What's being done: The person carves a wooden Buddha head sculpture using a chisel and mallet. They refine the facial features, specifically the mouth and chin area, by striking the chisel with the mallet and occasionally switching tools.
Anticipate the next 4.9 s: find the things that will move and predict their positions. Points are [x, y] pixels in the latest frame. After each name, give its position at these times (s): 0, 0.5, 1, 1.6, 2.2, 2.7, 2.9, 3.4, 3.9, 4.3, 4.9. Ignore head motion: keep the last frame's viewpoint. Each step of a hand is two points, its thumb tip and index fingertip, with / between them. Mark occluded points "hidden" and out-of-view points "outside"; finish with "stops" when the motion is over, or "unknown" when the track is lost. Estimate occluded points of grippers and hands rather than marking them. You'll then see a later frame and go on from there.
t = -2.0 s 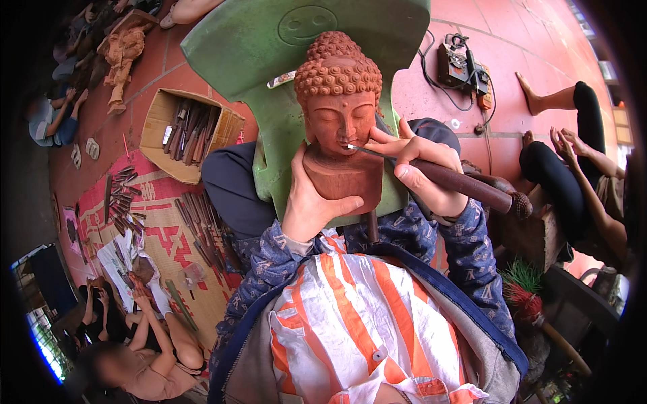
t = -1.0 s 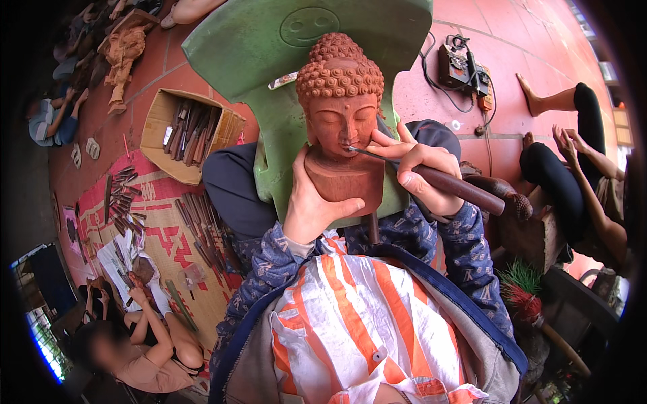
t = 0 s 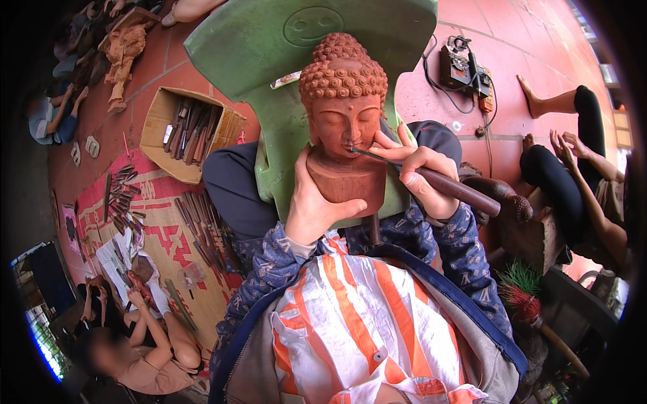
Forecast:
narrow chisel with dark wooden handle: [425, 176] [422, 185] [423, 182] [423, 184] [424, 185] [417, 201] [410, 206] [427, 183] stops
right hand: [406, 178]/[404, 178] [394, 186]/[398, 184] [402, 187]/[403, 185] [397, 188]/[401, 185] [390, 186]/[398, 183] [373, 198]/[387, 189] [371, 200]/[383, 193] [412, 185]/[409, 189] [407, 181]/[407, 186] [403, 179]/[400, 182] [396, 180]/[398, 181]

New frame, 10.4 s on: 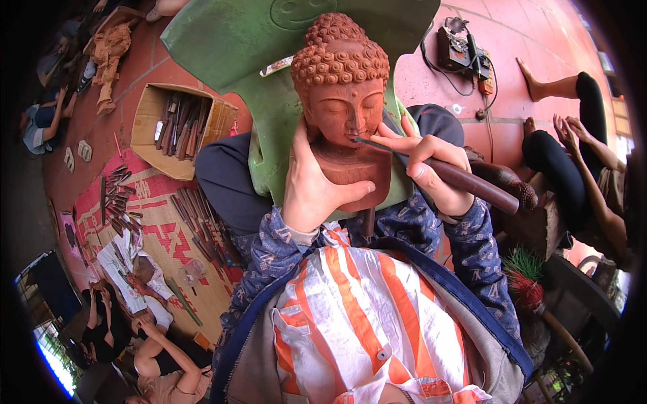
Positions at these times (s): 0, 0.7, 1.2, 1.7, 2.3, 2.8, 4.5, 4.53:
narrow chisel with dark wooden handle: [438, 168] [434, 179] [434, 183] [433, 187] [429, 196] [434, 191] [444, 174] [444, 174]
right hand: [413, 171]/[410, 170] [400, 180]/[403, 176] unknown

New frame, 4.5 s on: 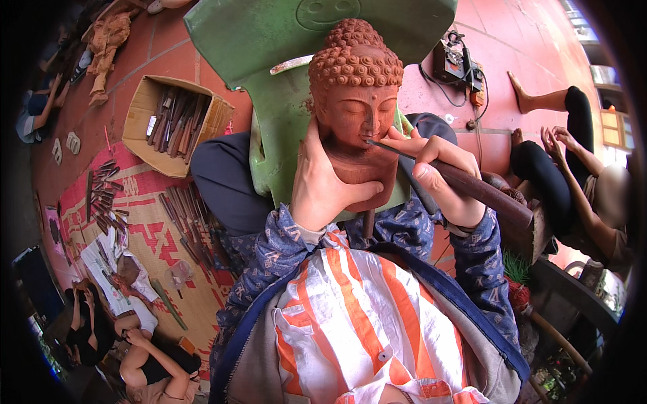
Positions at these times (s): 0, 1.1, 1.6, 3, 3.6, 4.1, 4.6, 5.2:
narrow chisel with dark wooden handle: [451, 176] [437, 192] [445, 187] [447, 192] [441, 196] [438, 207] [433, 204] [476, 204]
right hand: [415, 170]/[415, 170] [389, 182]/[398, 175] [395, 173]/[405, 172] [423, 193]/[418, 187] [396, 189]/[406, 183] [382, 187]/[397, 178] [380, 189]/[397, 179] [475, 204]/[451, 193]

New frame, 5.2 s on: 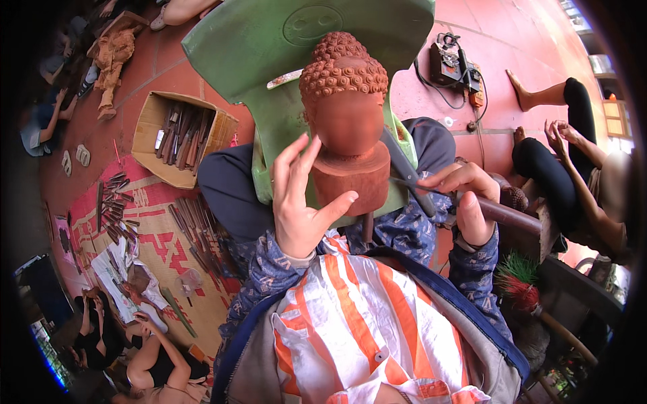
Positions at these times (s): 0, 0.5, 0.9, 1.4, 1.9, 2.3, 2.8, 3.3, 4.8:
narrow chisel with dark wooden handle: [465, 202] [418, 219] [287, 221] [304, 221] [286, 190] [284, 187] [297, 193] [286, 188] [308, 203]
left hand: [348, 194]/[321, 147] [367, 248]/[371, 238] [349, 225]/[345, 220] [330, 219]/[330, 207] [311, 184]/[303, 177] [311, 180]/[302, 172] [320, 187]/[309, 182] [310, 181]/[301, 174] [336, 187]/[325, 183]
right hand: [462, 201]/[441, 193] [386, 264]/[391, 221] [368, 226]/[369, 220] [384, 185]/[389, 175] [347, 196]/[379, 119] [342, 200]/[378, 119] [342, 201]/[378, 120] [343, 201]/[379, 118] [343, 207]/[382, 123]

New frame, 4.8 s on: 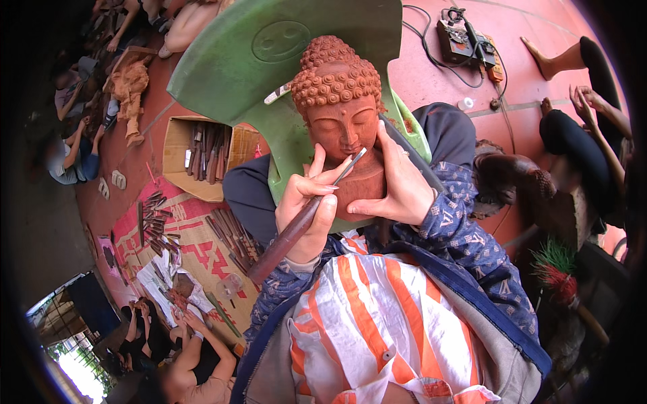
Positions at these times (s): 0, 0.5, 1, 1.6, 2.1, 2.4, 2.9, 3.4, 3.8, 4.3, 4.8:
narrow chisel with dark wooden handle: [308, 213] [286, 204] [284, 199] [287, 208] [280, 202] [276, 199] [274, 194] [281, 200] [281, 199] [275, 199] [281, 209]
left hand: [334, 195]/[325, 191] [310, 193]/[303, 188] [310, 190]/[302, 183] [315, 200]/[307, 193] [308, 191]/[301, 185] [308, 186]/[304, 180] [307, 185]/[302, 177] [311, 195]/[304, 188] [310, 193]/[301, 183] [296, 187]/[290, 180] [311, 184]/[300, 185]
right hand: [354, 210]/[383, 120] [354, 208]/[384, 119] [353, 208]/[385, 119] [356, 203]/[385, 117] [355, 201]/[384, 116] [355, 202]/[385, 117] [355, 202]/[384, 117] [355, 201]/[385, 115] [347, 194]/[382, 103] [341, 195]/[378, 105] [342, 197]/[379, 106]

